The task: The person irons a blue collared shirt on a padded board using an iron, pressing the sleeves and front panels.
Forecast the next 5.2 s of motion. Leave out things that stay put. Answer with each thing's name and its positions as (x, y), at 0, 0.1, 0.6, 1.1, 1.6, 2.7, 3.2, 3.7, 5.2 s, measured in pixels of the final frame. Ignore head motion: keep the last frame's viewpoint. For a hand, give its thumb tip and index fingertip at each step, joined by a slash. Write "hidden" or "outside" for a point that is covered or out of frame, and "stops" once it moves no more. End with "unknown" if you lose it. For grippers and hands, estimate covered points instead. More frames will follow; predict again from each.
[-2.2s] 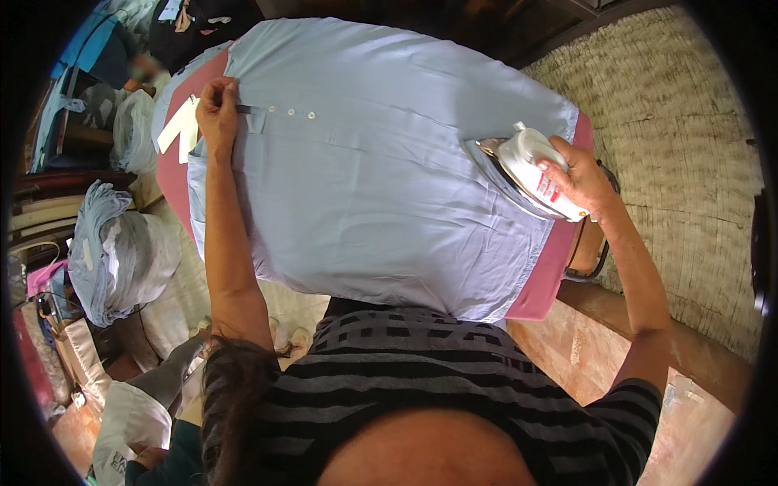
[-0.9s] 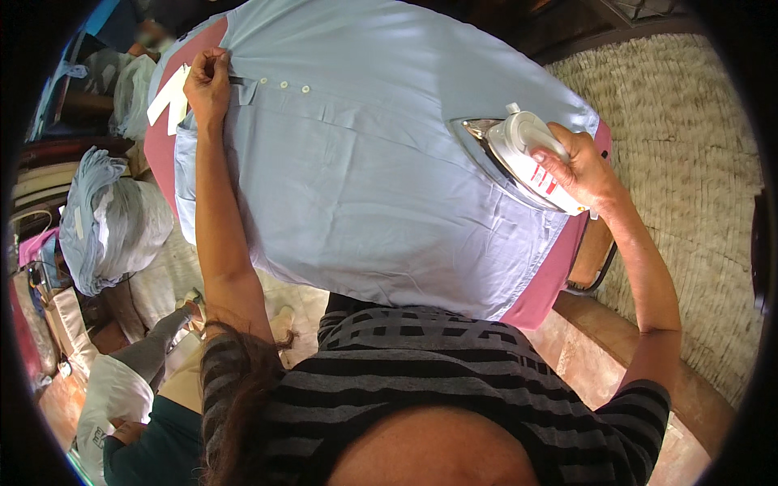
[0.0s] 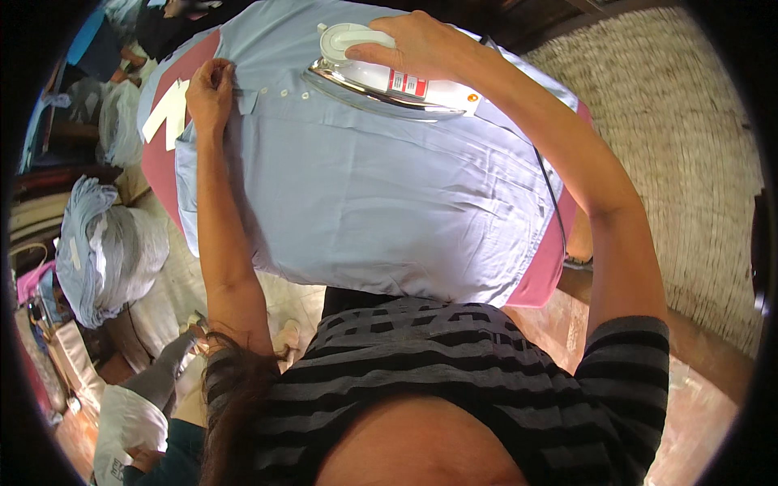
white clothes iron: (391, 80) (417, 82) (544, 162) (503, 162) (479, 143) (531, 145) (510, 162) (465, 129) (519, 159)
light blue buttoned shirt: (377, 158) (387, 153) (387, 153) (387, 153) (387, 153) (387, 153) (387, 153) (387, 153) (412, 152)
left hand: (232, 64)/(226, 63) (252, 64)/(238, 57) (348, 112)/(332, 77) (342, 111)/(329, 77) (348, 111)/(334, 77) (431, 130)/(426, 90) (402, 119)/(393, 79) (368, 106)/(355, 71) (529, 158)/(525, 133)
right hand: (355, 55)/(383, 50) (383, 58)/(404, 54) (542, 141)/(542, 129) (491, 142)/(501, 136) (465, 119)/(474, 115) (542, 104)/(549, 124) (512, 132)/(521, 132) (464, 72)/(474, 92) (541, 167)/(541, 167)

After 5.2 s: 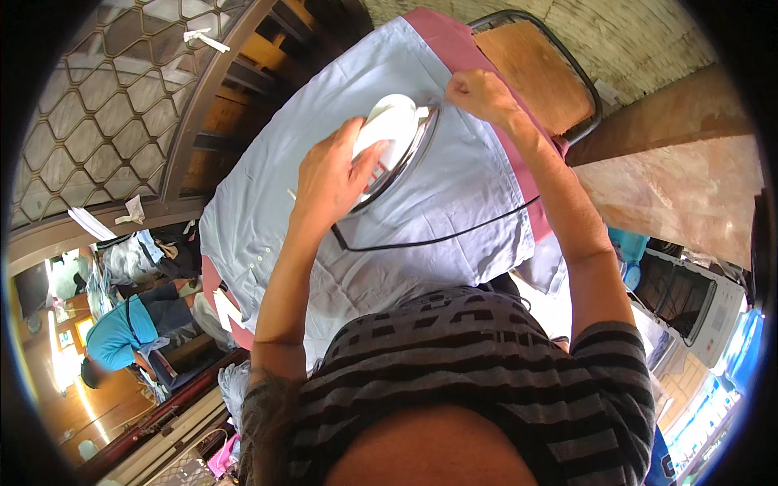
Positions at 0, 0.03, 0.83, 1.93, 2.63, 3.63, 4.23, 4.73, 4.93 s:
white clothes iron: (381, 152) (383, 148) (366, 169) (385, 155) (372, 147) (392, 161) (446, 199) (512, 149) (498, 145)
left hand: (382, 144)/(363, 129) (385, 138)/(366, 123) (360, 165)/(346, 142) (385, 151)/(368, 134) (368, 135)/(351, 117) (395, 152)/(385, 135) (336, 161)/(343, 154) (402, 118)/(394, 119) (399, 118)/(392, 120)
right hand: (451, 95)/(455, 94) (453, 94)/(456, 93) (459, 116)/(466, 109) (428, 80)/(438, 76) (463, 119)/(468, 117) (457, 186)/(457, 155) (457, 194)/(461, 174) (508, 132)/(524, 116) (488, 127)/(501, 106)

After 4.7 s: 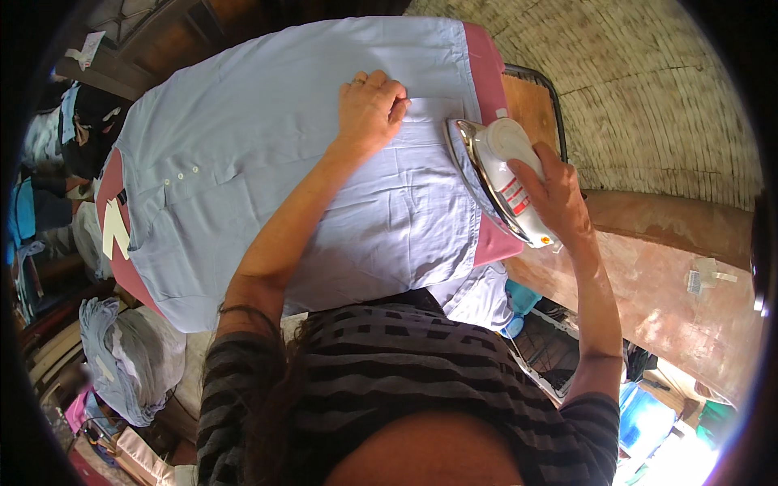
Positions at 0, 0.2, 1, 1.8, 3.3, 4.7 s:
white clothes iron: (504, 180) (491, 170) (491, 167) (416, 135) (384, 138) (258, 168)
light blue buttoned shirt: (310, 164) (307, 163) (305, 164) (291, 195) (284, 171) (305, 164)
left hand: (406, 102)/(399, 98) (405, 100)/(398, 98) (401, 97)/(398, 95) (304, 142)/(280, 114) (155, 193)/(149, 206) (150, 189)/(145, 197)
right hand: (512, 165)/(528, 160) (494, 152)/(510, 142) (497, 154)/(507, 146) (409, 126)/(428, 108) (380, 130)/(393, 110) (234, 164)/(264, 144)

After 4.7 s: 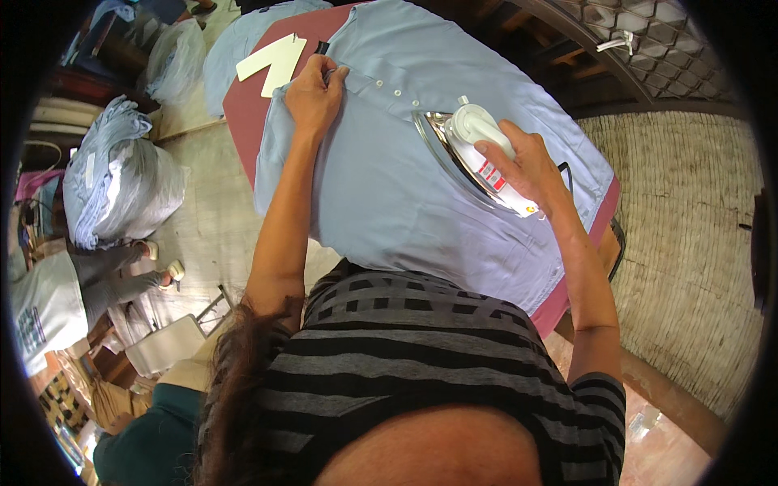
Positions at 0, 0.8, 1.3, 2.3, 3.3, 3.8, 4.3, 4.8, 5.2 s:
white clothes iron: (483, 160) (530, 209) (480, 179) (467, 128) (553, 201) (607, 247) (616, 297) (609, 282) (621, 320)
left hand: (345, 69)/(331, 69) (400, 93)/(390, 65) (392, 100)/(389, 72) unknown
right hand: (477, 142)/(494, 149) (492, 154)/(506, 156) (469, 150)/(488, 155) (471, 132)/(491, 145) (529, 172)/(536, 176) (580, 205)/(572, 208) (624, 276)/(616, 287) (618, 266)/(613, 265) (605, 230)/(627, 230)

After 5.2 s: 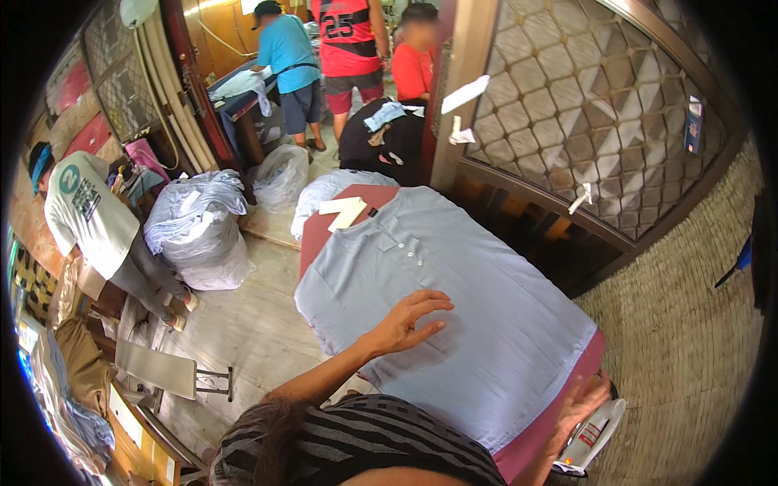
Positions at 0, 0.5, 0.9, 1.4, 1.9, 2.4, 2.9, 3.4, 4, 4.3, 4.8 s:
left hand: (443, 328)/(452, 310) (364, 371)/(377, 364) (221, 402)/(254, 404) (57, 359)/(40, 359) (176, 456)/(134, 470) (216, 478)/outside outside (107, 422)/(94, 336) unknown
right hand: (582, 377)/(606, 372) (428, 345)/(439, 329) (415, 329)/(422, 315) (473, 439)/(501, 392) unknown

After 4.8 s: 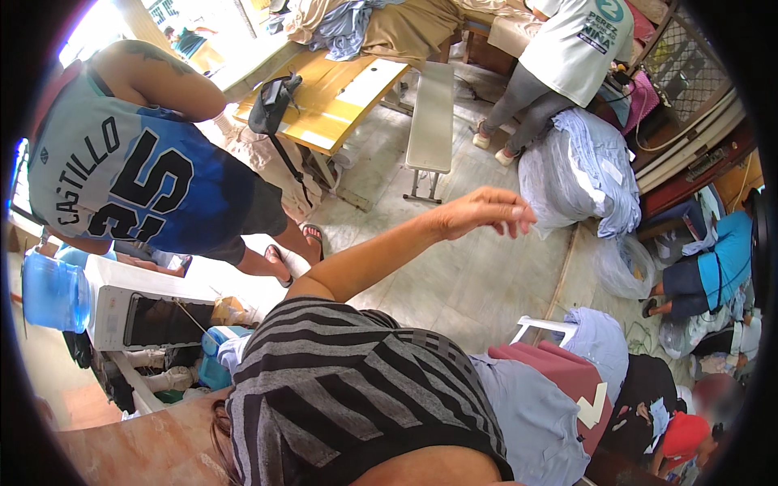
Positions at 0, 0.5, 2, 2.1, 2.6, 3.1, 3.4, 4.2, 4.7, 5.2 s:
light blue buttoned shirt: (529, 425) (529, 425) (529, 425) (529, 425) (529, 425) (529, 425) (529, 425) (529, 425) outside outside
left hand: (519, 215)/(530, 222) (461, 279)/(458, 278) (448, 387)/(443, 384) (442, 390)/(437, 384) (421, 401)/(414, 388) (384, 396)/(383, 398) (381, 398)/(381, 397) (386, 413)/(387, 410) (474, 459)/(485, 458) outside
right hand: outside outside (443, 472)/(459, 462) (412, 459)/(426, 452) (387, 452)/(399, 444) (338, 416)/(344, 416) (329, 412)/(336, 414) (331, 430)/(337, 429) outside outside

